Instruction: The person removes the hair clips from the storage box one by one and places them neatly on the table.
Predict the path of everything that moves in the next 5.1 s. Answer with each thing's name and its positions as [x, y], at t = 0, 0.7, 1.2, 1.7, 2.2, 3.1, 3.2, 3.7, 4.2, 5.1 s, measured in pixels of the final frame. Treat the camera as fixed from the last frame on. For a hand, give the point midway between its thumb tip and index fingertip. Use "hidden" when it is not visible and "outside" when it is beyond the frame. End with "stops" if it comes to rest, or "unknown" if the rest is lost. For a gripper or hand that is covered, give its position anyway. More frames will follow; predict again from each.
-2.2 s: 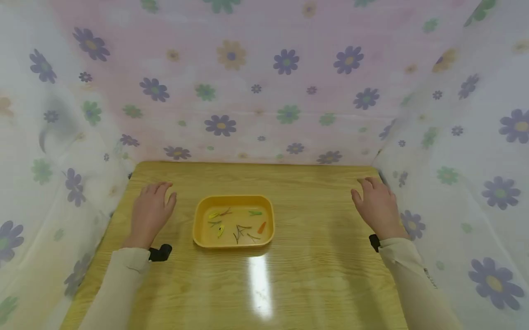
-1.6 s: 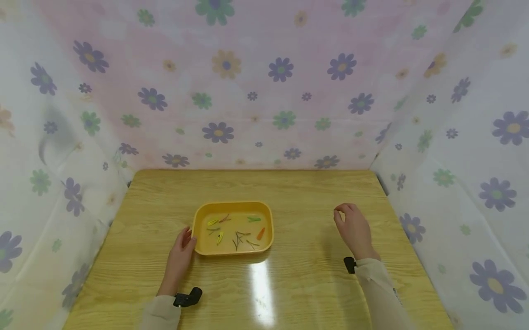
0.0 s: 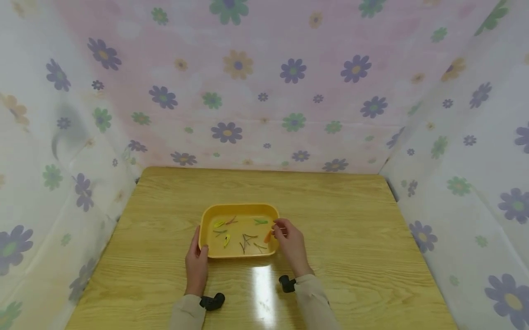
brown-orange hair clip: [250, 237] [250, 237] [250, 237] [250, 237] [251, 237] [250, 228] [250, 227] [250, 227] [252, 224] [270, 219]
right hand: [278, 225] [260, 230] [258, 236] [259, 238] [263, 244] [260, 236] [259, 236] [257, 235] [259, 230] [276, 220]

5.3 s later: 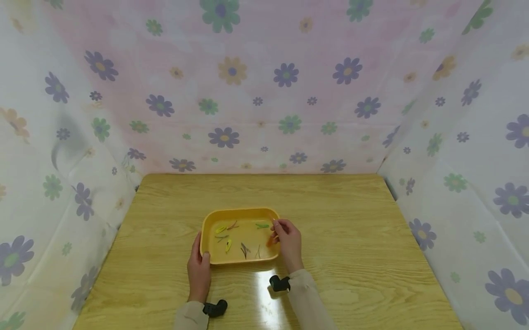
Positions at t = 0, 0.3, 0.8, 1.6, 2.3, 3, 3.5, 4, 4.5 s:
brown-orange hair clip: [272, 221] [279, 218] [287, 220] [295, 229] [298, 226] [299, 219] stops
right hand: [279, 223] [285, 222] [294, 225] [302, 232] [305, 229] [305, 223] [306, 222] [308, 221] [311, 225]

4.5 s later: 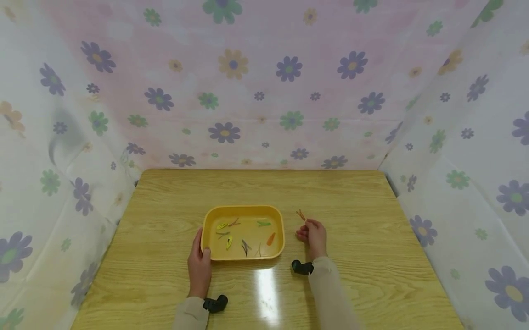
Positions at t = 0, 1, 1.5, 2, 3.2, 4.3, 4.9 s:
right hand: [312, 221] [297, 225] [285, 220] [275, 221] [261, 239] [260, 245] [256, 252]

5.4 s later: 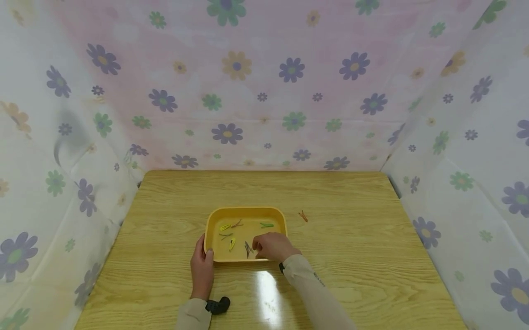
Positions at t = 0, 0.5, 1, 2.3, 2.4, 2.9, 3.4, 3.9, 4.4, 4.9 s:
yellow hair clip: [255, 248] [255, 244] [254, 243] [258, 231] [259, 231] [266, 226] [280, 224] [290, 224] [296, 221] [307, 221]
right hand: [259, 256] [261, 248] [260, 241] [264, 225] [264, 226] [273, 222] [289, 218] [296, 224] [303, 228] [313, 228]

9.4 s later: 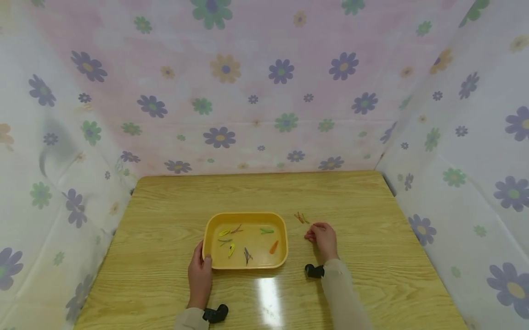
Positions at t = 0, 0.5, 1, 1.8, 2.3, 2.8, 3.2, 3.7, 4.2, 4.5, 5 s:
right hand: [318, 226] [311, 231] [301, 230] [280, 228] [265, 236] [258, 242] [255, 247] [250, 250] [250, 255] [252, 258] [254, 259]

